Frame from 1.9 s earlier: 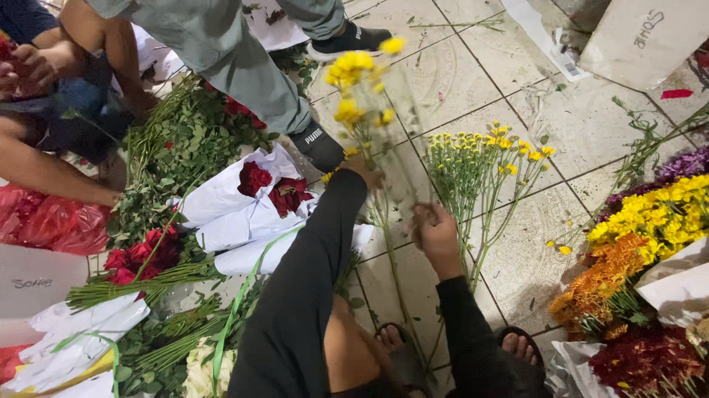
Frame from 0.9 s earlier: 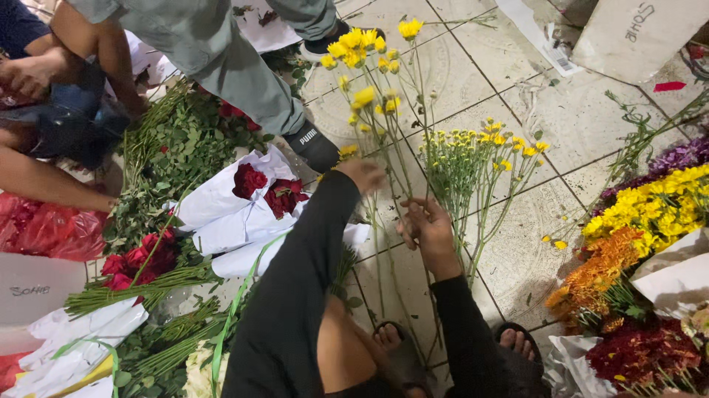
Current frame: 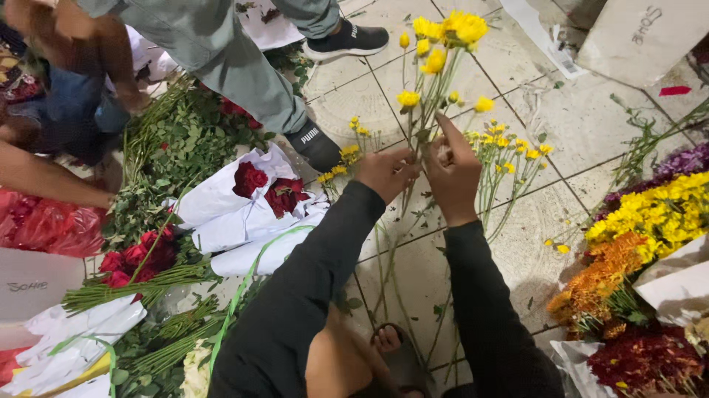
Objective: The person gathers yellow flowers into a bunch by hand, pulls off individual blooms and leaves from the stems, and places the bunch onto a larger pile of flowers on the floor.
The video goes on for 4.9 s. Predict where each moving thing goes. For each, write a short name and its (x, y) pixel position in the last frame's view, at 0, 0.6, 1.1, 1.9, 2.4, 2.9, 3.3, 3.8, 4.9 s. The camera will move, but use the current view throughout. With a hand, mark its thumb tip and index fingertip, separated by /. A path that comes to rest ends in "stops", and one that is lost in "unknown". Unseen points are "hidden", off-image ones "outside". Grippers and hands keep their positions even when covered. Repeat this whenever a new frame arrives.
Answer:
large bunch of yellow chrysanthemums: (423, 133) (439, 125) (417, 123) (374, 113) (404, 130) (407, 134) (422, 131) (415, 137) (461, 151)
left hand: (418, 160)/(413, 165) (427, 163)/(426, 164) (414, 149)/(409, 145) (391, 128)/(382, 126) (420, 159)/(423, 157) (429, 162)/(423, 160) (433, 169)/(429, 163) (424, 163)/(419, 159) (446, 191)/(444, 180)
right hand: (427, 144)/(441, 120) (451, 151)/(477, 133) (434, 175)/(430, 174) (403, 220)/(404, 238) (417, 188)/(419, 176) (429, 177)/(438, 169) (442, 185)/(438, 194) (423, 198)/(416, 204) (485, 157)/(482, 161)

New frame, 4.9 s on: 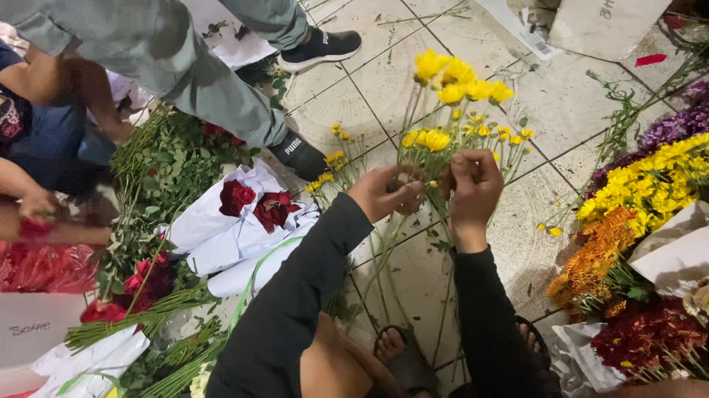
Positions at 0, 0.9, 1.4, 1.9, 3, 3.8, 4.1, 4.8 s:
large bunch of yellow chrysanthemums: (434, 149) (406, 140) (414, 140) (406, 138) (427, 134) (440, 147) (429, 156) (366, 140)
left hand: (425, 190)/(423, 179) (401, 164)/(404, 151) (405, 164)/(409, 153) (407, 164)/(407, 147) (408, 156)/(409, 154) (438, 175)/(430, 149) (435, 172)/(426, 161) (377, 131)/(378, 138)
right hand: (459, 152)/(456, 157) (417, 176)/(410, 177) (411, 188)/(410, 192) (455, 149)/(438, 142) (420, 187)/(416, 182) (462, 159)/(464, 154) (437, 173)/(443, 172) (404, 200)/(398, 212)

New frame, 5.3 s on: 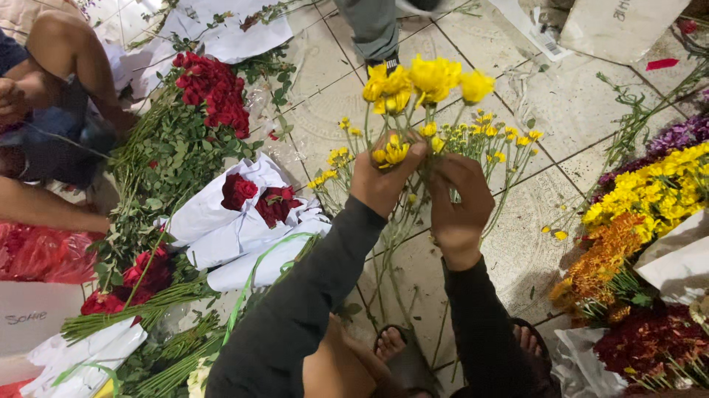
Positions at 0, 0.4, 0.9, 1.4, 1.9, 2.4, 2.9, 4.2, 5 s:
large bunch of yellow chrysanthemums: (408, 149) (396, 144) (396, 142) (371, 139) (378, 143) (490, 158) (482, 168) hidden hidden
yellow flower stem with three blooms: hidden hidden hidden hidden hidden hidden hidden (410, 149) (409, 183)
left hand: (425, 143)/(422, 142) (407, 136)/(400, 127) (411, 139)/(406, 136) (376, 123)/(375, 117) (367, 115)/(348, 93) (374, 150)/(367, 139) (377, 272)/(364, 269) (429, 163)/(420, 163) (413, 187)/(422, 181)
right hand: (443, 167)/(435, 160) (423, 173)/(433, 152) (424, 173)/(419, 171) (397, 212)/(391, 204) (398, 219)/(394, 216) (483, 198)/(486, 201) (462, 218)/(483, 206) (403, 225)/(409, 203) (452, 202)/(445, 197)

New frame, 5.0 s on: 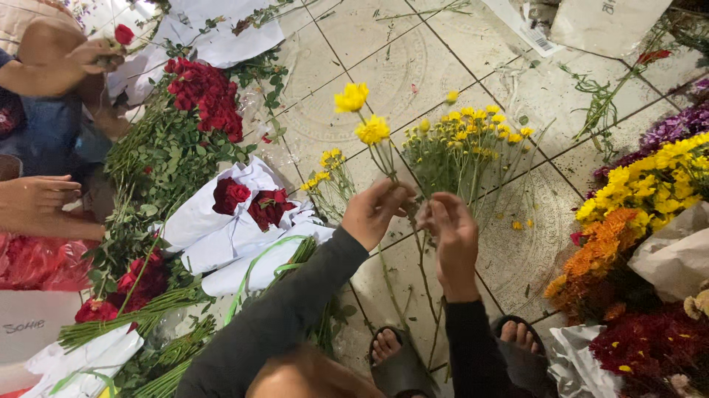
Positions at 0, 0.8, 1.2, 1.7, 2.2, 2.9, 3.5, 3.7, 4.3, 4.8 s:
yellow flower stem with three blooms: (397, 186) (420, 200) (401, 200) (354, 185) (397, 198) (399, 204) (371, 200) (372, 200) (356, 194) (377, 174)
left hand: (401, 190)/(410, 184) (420, 211)/(428, 213) (398, 194)/(406, 186) (355, 167)/(372, 176) (391, 193)/(399, 182) (419, 198)/(416, 197) (369, 173)/(392, 170) (366, 177)/(396, 204) (346, 169)/(373, 174) (399, 184)/(407, 180)
right hand: (440, 204)/(433, 198) (437, 187)/(436, 172) (417, 200)/(417, 204) (382, 241)/(381, 247) (424, 214)/(420, 203) (430, 186)/(436, 171) (449, 186)/(441, 179) (449, 188)/(439, 185) (385, 258)/(393, 249) (401, 226)/(386, 225)

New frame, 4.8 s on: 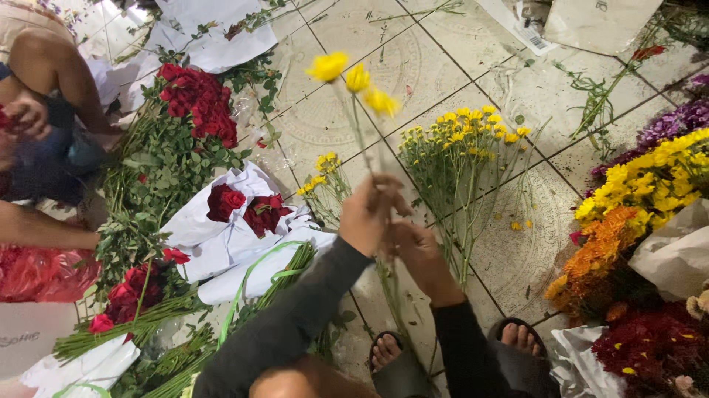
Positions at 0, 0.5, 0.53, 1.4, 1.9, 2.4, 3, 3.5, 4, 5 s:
yellow flower stem with three blooms: (371, 177) (459, 173) (460, 178) hidden hidden hidden hidden hidden hidden hidden
branching yellow chrysanthemum sprays: (325, 193) (325, 193) (325, 193) (377, 176) (324, 158) (316, 143) (302, 170) (276, 153) (263, 153) (291, 174)
left hand: (393, 187)/(401, 183) (384, 250)/(373, 244) (382, 260)/(371, 254) (419, 287)/(415, 280) (330, 167)/(348, 149) (328, 146)/(328, 122) (337, 179)/(340, 179) (311, 159)/(315, 150) (306, 162)/(309, 153) (351, 181)/(359, 174)
right hand: (397, 229)/(382, 228) (456, 210)/(457, 197) (459, 212)/(463, 199) (403, 225)/(388, 221) (359, 249)/(353, 251) (371, 225)/(365, 210) (343, 215)/(338, 215) (345, 224)/(343, 225) (345, 222)/(343, 226) (376, 202)/(364, 179)

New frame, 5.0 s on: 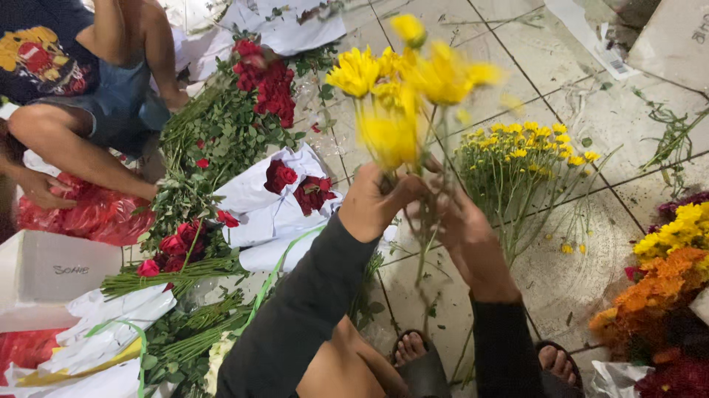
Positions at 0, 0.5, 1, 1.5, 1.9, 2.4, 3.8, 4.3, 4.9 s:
branching yellow chrysanthemum sprays: (410, 149) (421, 134) (360, 228) (442, 216) (410, 206) (415, 169) (425, 135) (442, 136) (451, 146)
left hand: (433, 172)/(439, 167) (401, 156)/(402, 109) (421, 185)/(418, 135) (434, 191)/(447, 152) (398, 167)/(421, 142) (404, 173)/(404, 157) (423, 166)/(424, 132) (430, 179)/(436, 178) (448, 183)/(444, 151)
right hand: (442, 199)/(430, 176) (413, 219)/(435, 173) (421, 168)/(418, 146) (446, 219)/(470, 187) (431, 215)/(437, 203) (463, 205)/(468, 194) (451, 190)/(460, 170) (450, 175)/(461, 153) (502, 157)/(487, 162)

